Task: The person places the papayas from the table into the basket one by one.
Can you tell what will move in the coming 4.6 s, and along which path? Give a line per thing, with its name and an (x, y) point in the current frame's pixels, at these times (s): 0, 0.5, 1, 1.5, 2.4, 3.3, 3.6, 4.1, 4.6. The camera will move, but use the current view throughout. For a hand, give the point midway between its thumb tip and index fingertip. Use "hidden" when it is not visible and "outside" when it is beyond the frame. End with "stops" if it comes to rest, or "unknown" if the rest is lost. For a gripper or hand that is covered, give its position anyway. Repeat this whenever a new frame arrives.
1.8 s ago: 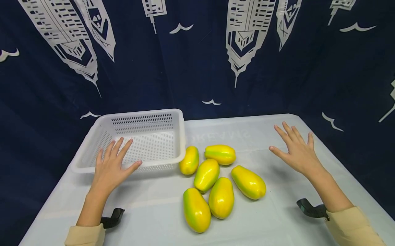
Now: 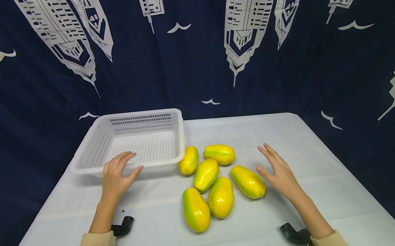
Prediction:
yellow papaya: (248, 182) (248, 182) (248, 182) (248, 182) (248, 182) (248, 177) (248, 176) (248, 175) (248, 173)
right hand: (262, 156) (259, 164) (258, 170) (254, 175) (252, 178) (256, 175) (253, 177) (253, 177) (255, 172)

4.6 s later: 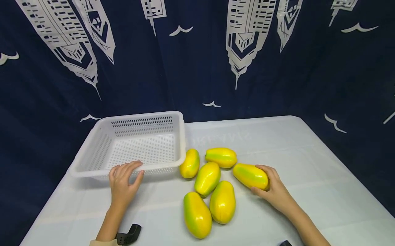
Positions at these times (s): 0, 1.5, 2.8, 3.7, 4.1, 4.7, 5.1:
yellow papaya: (251, 177) (240, 171) (214, 159) (202, 157) (197, 157) (192, 156) (186, 155)
right hand: (257, 176) (248, 171) (222, 160) (210, 158) (205, 157) (199, 155) (193, 153)

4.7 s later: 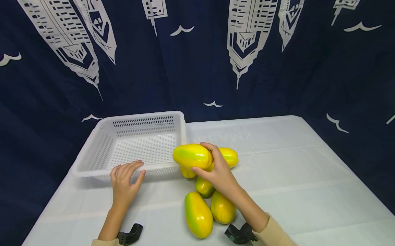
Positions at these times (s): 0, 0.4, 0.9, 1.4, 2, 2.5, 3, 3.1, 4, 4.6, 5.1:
yellow papaya: (193, 156) (187, 155) (184, 154) (180, 154) (178, 153) (175, 148) (112, 161) stops
right hand: (200, 155) (194, 153) (192, 154) (189, 156) (188, 153) (187, 155) (187, 155) (187, 155) (194, 155) (204, 158) (218, 153)

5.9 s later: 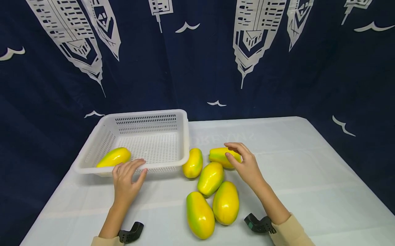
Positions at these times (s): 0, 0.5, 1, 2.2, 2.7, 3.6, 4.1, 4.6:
right hand: (230, 149) (234, 148) (235, 151) (236, 155) (236, 155) (236, 153) (236, 151) (233, 150)

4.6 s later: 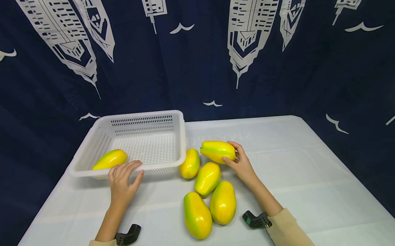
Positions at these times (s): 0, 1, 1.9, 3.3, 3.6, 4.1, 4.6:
yellow papaya: (218, 152) (203, 157) (192, 154) (173, 151) (170, 151) (130, 143) (130, 143)
yellow papaya: (197, 215) (197, 215) (197, 215) (189, 221) (184, 222) (160, 228) (160, 228)
right hand: (229, 149) (215, 156) (203, 152) (187, 148) (184, 149) (184, 155) (189, 157)

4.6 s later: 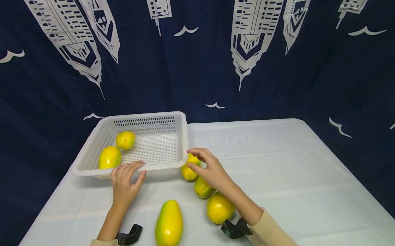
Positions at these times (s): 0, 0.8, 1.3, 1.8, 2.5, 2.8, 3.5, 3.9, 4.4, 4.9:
right hand: (192, 158) (208, 163) (217, 169) (220, 180) (224, 193) (226, 195) (227, 199) (227, 200) stops

